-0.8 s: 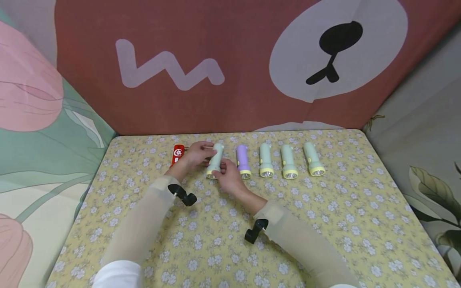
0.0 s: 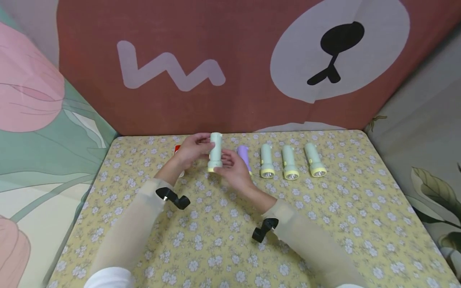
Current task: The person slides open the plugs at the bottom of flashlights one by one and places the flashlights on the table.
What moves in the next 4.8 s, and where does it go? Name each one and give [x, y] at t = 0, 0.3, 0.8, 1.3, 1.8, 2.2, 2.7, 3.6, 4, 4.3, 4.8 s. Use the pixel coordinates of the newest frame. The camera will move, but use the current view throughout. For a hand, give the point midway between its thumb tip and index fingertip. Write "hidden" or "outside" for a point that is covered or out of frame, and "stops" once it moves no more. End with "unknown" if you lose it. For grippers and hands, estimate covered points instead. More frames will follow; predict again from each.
mint green flashlight: [215, 152] [216, 151] [218, 151] [221, 154] [225, 159] [228, 164] [229, 167] stops
left hand: [215, 139] [215, 137] [217, 136] [221, 141] [224, 149] [227, 156] [229, 161] [228, 156] stops
right hand: [219, 159] [221, 158] [223, 156] [224, 160] [226, 164] [228, 170] [230, 172] stops

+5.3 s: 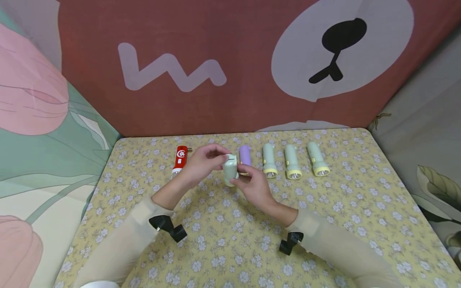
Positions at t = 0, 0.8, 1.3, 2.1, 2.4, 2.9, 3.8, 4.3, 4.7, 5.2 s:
mint green flashlight: [230, 170] [230, 171] [230, 171] [229, 171] [229, 171] [230, 170] [231, 167] [229, 165] [222, 162] [216, 158]
left hand: [231, 157] [233, 158] [233, 158] [232, 160] [232, 161] [233, 157] [234, 158] [229, 150] [222, 144] [214, 139]
right hand: [232, 174] [232, 174] [232, 174] [231, 175] [232, 176] [232, 173] [233, 173] [231, 171] [225, 169] [220, 164]

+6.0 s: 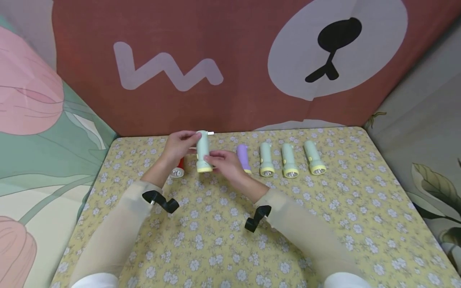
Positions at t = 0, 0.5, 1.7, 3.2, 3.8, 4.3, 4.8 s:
left hand: [202, 134] [200, 138] [200, 144] stops

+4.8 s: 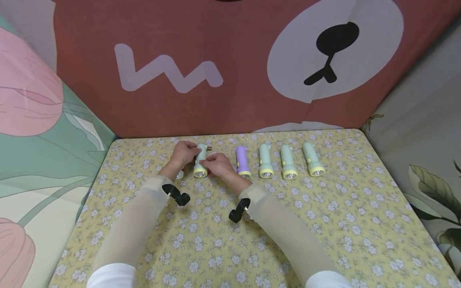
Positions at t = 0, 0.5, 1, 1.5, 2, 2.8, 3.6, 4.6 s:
right hand: [203, 162] [203, 162] [204, 161] [206, 168] [216, 174] [244, 165] stops

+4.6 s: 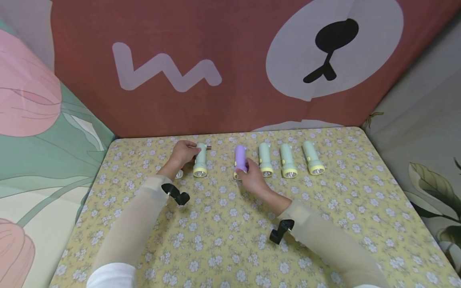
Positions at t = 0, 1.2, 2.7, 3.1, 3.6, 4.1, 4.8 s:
purple flashlight: [240, 162] [238, 163] [231, 163] stops
left hand: [200, 148] [197, 143] [228, 149] stops
right hand: [242, 163] [242, 163] [235, 168] stops

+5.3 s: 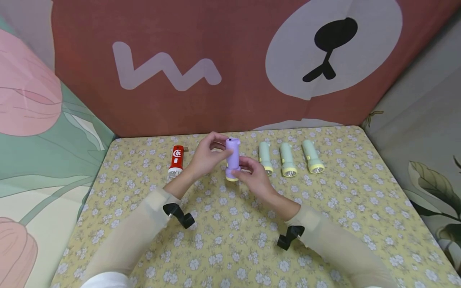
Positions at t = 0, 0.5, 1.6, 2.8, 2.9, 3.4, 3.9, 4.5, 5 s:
left hand: [231, 146] [230, 149] [233, 158] stops

